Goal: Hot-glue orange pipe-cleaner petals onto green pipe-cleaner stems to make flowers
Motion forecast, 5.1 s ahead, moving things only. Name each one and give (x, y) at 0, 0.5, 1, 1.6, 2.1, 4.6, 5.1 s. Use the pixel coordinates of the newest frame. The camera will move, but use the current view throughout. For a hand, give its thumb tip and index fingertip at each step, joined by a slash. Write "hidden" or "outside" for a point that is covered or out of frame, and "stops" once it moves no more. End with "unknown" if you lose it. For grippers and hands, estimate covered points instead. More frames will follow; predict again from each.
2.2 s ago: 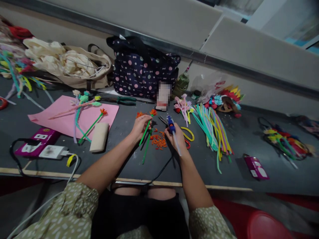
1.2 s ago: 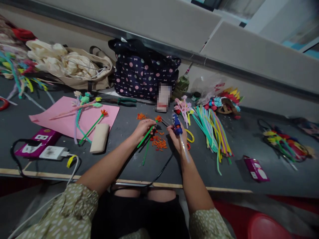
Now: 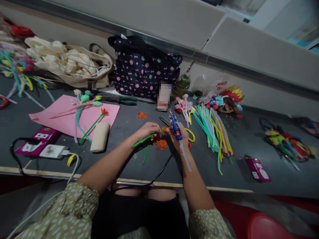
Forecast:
blue hot glue gun: (175, 125) (174, 126) (173, 127) (190, 123) (176, 127) (170, 127) (178, 124)
orange pipe-cleaner flower with green stem: (150, 137) (149, 137) (148, 138) (153, 132) (149, 129) (151, 127) (148, 127)
left hand: (160, 131)/(160, 133) (160, 132)/(160, 134) (160, 133)/(160, 134) (162, 124)/(159, 124) (157, 118)/(154, 119) (155, 116)/(153, 117) (153, 115)/(151, 117)
right hand: (168, 130)/(171, 130) (167, 130)/(170, 130) (167, 130)/(169, 131) (179, 123)/(177, 125) (167, 130)/(167, 131) (163, 131)/(165, 132) (171, 126)/(171, 128)

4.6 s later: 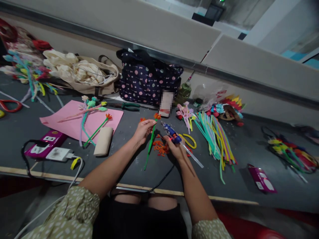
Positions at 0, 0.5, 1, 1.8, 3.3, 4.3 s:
blue hot glue gun: (171, 133) (180, 130) (176, 131) (172, 131) (170, 132) (188, 129)
orange pipe-cleaner flower with green stem: (153, 133) (151, 133) (151, 133) (149, 132) (150, 133) (152, 140)
left hand: (158, 123)/(155, 123) (156, 121)/(154, 123) (157, 122)/(154, 123) (156, 121)/(153, 123) (157, 122)/(154, 124) (162, 131)/(160, 133)
right hand: (165, 137)/(167, 138) (172, 132)/(172, 134) (170, 135)/(171, 135) (168, 137)/(170, 136) (168, 138)/(169, 136) (174, 131)/(174, 131)

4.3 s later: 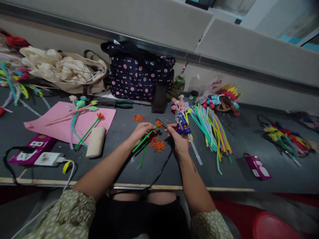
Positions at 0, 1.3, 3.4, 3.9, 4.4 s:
blue hot glue gun: (182, 123) (176, 126) (180, 128) (168, 129) (170, 128)
orange pipe-cleaner flower with green stem: (147, 137) (147, 141) (149, 134) (147, 134) (143, 121)
left hand: (156, 127)/(154, 129) (159, 133)/(160, 135) (155, 121)/(153, 123) (151, 118)/(149, 120) (143, 112)/(142, 115)
right hand: (169, 126)/(169, 126) (166, 128)/(167, 129) (169, 127)/(167, 128) (160, 133)/(161, 133) (162, 130)/(162, 133)

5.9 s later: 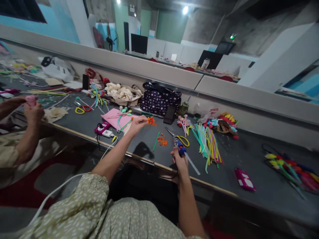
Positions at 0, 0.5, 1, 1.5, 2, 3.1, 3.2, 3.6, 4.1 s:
orange pipe-cleaner flower with green stem: (149, 121) (144, 132) (140, 135) (144, 130) (147, 129) (139, 137) (140, 137) (128, 129) (126, 120)
left hand: (149, 123)/(149, 123) (146, 132)/(144, 133) (142, 127)/(140, 128) (147, 128)/(145, 130) (148, 130)/(147, 131) (145, 127)/(143, 130) (145, 127)/(143, 130) (133, 123)/(131, 125) (129, 117)/(128, 116)

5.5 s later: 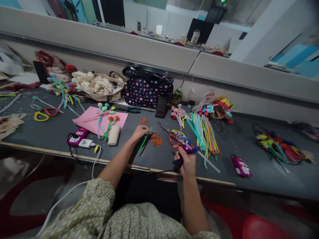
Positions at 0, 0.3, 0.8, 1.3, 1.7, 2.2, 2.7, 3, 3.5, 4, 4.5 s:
blue hot glue gun: (185, 144) (180, 131) (168, 125) (167, 127) (169, 126) (167, 127) stops
green pipe-cleaner stem: (145, 140) (142, 130) (145, 131) (147, 130) (149, 132) stops
left hand: (151, 130)/(149, 131) (148, 121)/(147, 120) (151, 122)/(150, 123) (152, 122)/(150, 124) (154, 124)/(152, 124) stops
right hand: (179, 147)/(179, 145) (174, 134)/(174, 134) (164, 126)/(163, 129) (162, 129)/(163, 132) (163, 128)/(162, 131) (162, 128)/(161, 133) (161, 129)/(161, 134) stops

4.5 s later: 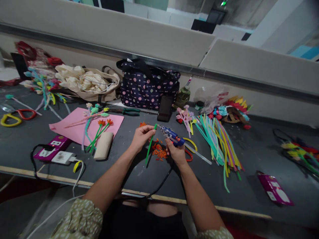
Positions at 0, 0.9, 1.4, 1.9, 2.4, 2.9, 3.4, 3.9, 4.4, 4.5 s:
blue hot glue gun: (171, 135) (169, 134) (167, 134) (163, 134) (167, 134) (166, 134) (167, 136) (173, 135) (180, 133) (177, 133)
green pipe-cleaner stem: (151, 141) (149, 142) (143, 140) (143, 140) (144, 141) (143, 140) (142, 140) (144, 141) (150, 149) (153, 149)
left hand: (157, 130)/(156, 130) (155, 129)/(154, 131) (151, 127)/(150, 128) (149, 127)/(149, 127) (151, 128)/(150, 128) (150, 127)/(149, 127) (149, 126)/(148, 127) (152, 128)/(151, 129) (162, 137)/(160, 138) (163, 137)/(160, 138)

